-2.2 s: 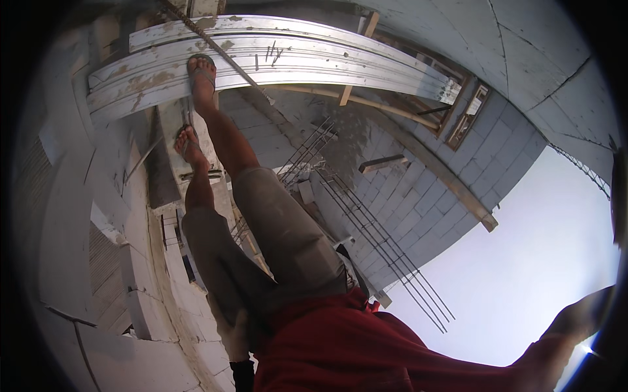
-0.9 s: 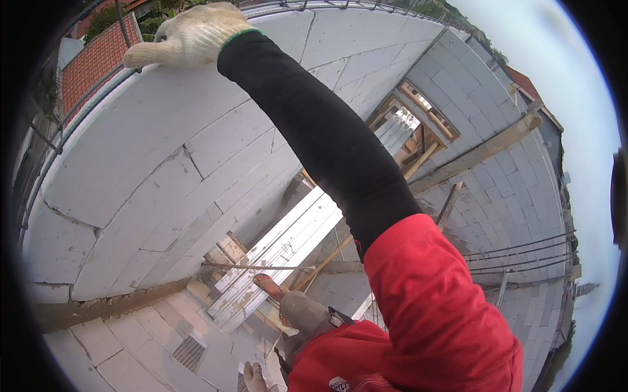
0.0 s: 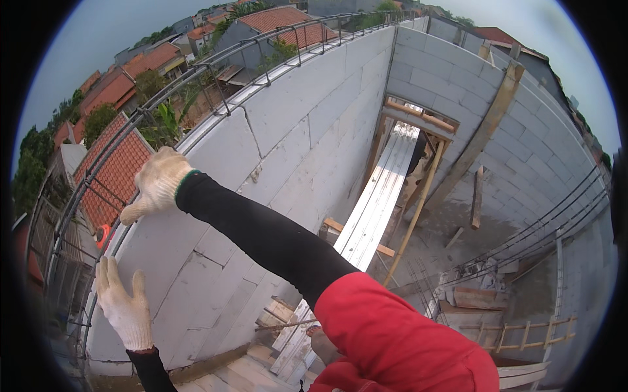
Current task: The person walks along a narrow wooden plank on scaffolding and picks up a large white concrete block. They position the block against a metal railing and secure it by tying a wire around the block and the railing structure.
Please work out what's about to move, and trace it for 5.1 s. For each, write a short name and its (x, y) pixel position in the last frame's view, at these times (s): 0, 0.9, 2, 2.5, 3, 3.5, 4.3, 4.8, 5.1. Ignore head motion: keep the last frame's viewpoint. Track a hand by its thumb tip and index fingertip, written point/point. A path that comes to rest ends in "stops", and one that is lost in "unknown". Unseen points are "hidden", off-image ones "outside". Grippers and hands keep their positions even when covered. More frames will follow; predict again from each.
left hand: (133, 278)/(109, 261) (146, 243)/(117, 230) (138, 227)/(107, 209) (134, 222)/(107, 205) (128, 228)/(102, 215) (324, 152)/(316, 129) (337, 62)/(333, 46) (335, 60)/(329, 46) (334, 58)/(326, 48)
right hand: (130, 226)/(160, 190) (132, 237)/(163, 198) (123, 196)/(140, 186) (123, 187)/(143, 184) (132, 215)/(141, 202) (367, 256)/(372, 259) (408, 287)/(403, 295) (417, 296)/(410, 303) (395, 305)/(387, 311)

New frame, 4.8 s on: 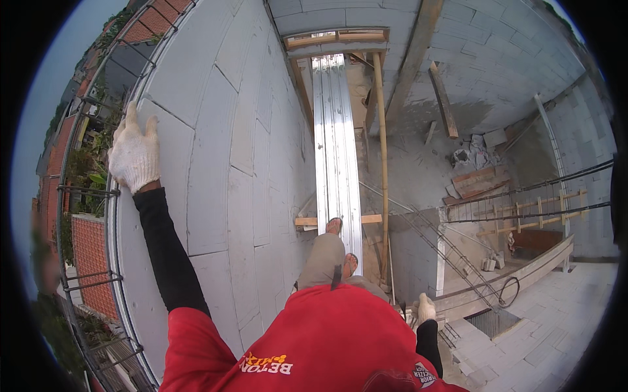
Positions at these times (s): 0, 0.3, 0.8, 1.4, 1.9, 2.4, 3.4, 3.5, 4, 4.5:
left hand: (149, 119)/(129, 105) (145, 124)/(126, 117) (190, 40)/(170, 38) (187, 7)/(162, 17) (132, 33)/(140, 36) (125, 54)/(126, 55) (172, 18)/(161, 19) (182, 13)/(171, 13) outside outside
right hand: (423, 293)/(418, 297) (403, 304)/(399, 308) (425, 254)/(419, 257) (409, 246)/(404, 254) (417, 211)/(413, 220) (400, 83)/(403, 91) outside outside outside outside

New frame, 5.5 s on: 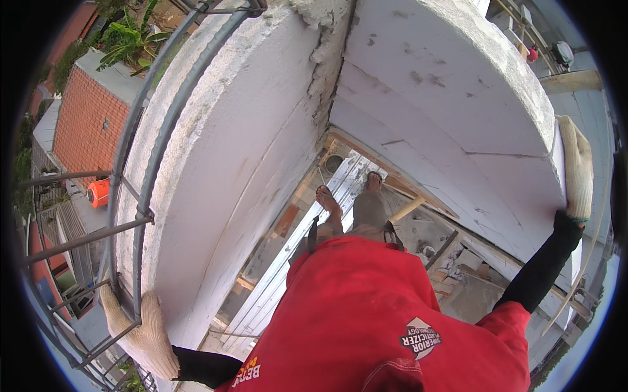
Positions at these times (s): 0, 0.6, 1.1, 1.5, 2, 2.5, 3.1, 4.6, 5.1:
left hand: (140, 294)/(108, 278) (152, 286)/(117, 264) (145, 290)/(138, 273) (149, 292)/(124, 273) (122, 297)/(101, 280) (124, 315)/(103, 301) (134, 324)/(113, 307) (144, 315)/(115, 294) (163, 295)/(127, 291)
right hand: (560, 122)/(555, 123) (556, 123)/(553, 110) outside outside outside outside outside outside outside

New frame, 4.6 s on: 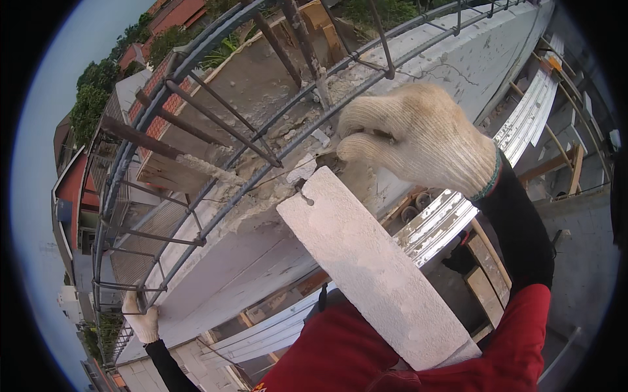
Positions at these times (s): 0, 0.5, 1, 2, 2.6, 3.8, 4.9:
thin metal tie wire: (339, 149) (336, 136) (320, 180) (461, 69) (422, 115) (418, 73) (425, 76)
left hand: (149, 307)/(136, 285) (166, 306)/(145, 291) (170, 308)/(145, 289) (170, 305)/(146, 286) (160, 302)/(136, 289) (410, 83)/(399, 80) (409, 92)/(400, 51)
right hand: (338, 152)/(360, 141) (341, 160)/(377, 162) (329, 188)/(338, 175) (477, 47)/(457, 34) (441, 106)/(431, 105) (428, 78)/(420, 95) (445, 99)/(439, 82)

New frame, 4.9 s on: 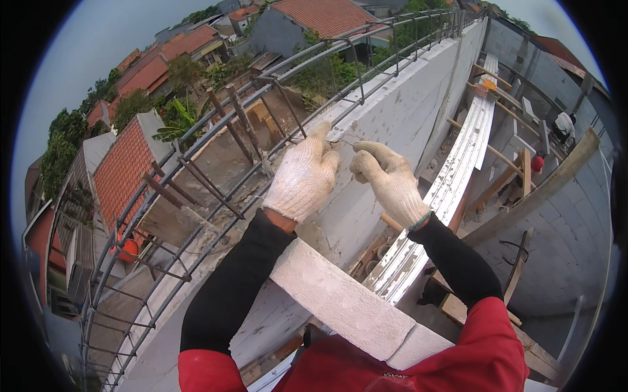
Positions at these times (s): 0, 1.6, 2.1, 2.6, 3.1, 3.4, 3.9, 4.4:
thin metal tie wire: (343, 142) (338, 157) (330, 148) (338, 164) (347, 149) (347, 151) (351, 148) (351, 141)
left hand: (331, 157)/(325, 127) (326, 151)/(324, 156) (332, 158)/(325, 164) (330, 157)/(329, 158) (327, 158)/(329, 140) (330, 157)/(329, 147) (337, 163)/(335, 157) (336, 162)/(330, 141)
right hand: (360, 156)/(358, 144) (355, 165)/(347, 166) (344, 148)/(339, 139) (347, 179)/(345, 171) (361, 161)/(359, 168) (360, 163)/(357, 173) (366, 141)/(364, 149) (376, 130)/(371, 132)

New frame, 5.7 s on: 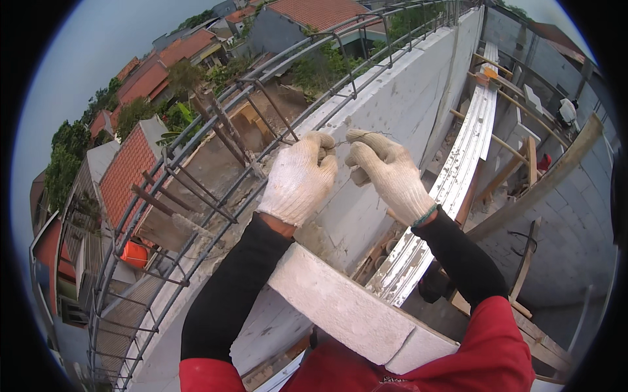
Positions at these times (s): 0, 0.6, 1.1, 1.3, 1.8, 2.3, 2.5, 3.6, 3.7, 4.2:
thin metal tie wire: (341, 143) (336, 148) (342, 145) (339, 144) (335, 148) (348, 148) (348, 147) (335, 143) (337, 144) (329, 126)
left hand: (328, 159)/(324, 142) (329, 157)/(325, 148) (327, 155)/(322, 148) (329, 160)/(321, 141) (335, 166)/(318, 144) (329, 168)/(321, 147) (330, 167)/(325, 145) (325, 151)/(324, 144) stops
right hand: (354, 158)/(351, 150) (352, 141)/(340, 142) (361, 134)/(352, 137) (361, 136)/(348, 139) (357, 134)/(346, 146) (358, 170)/(368, 183) (356, 122)/(358, 133) (347, 134)/(343, 149) (346, 133)/(344, 156) (348, 126)/(341, 120)

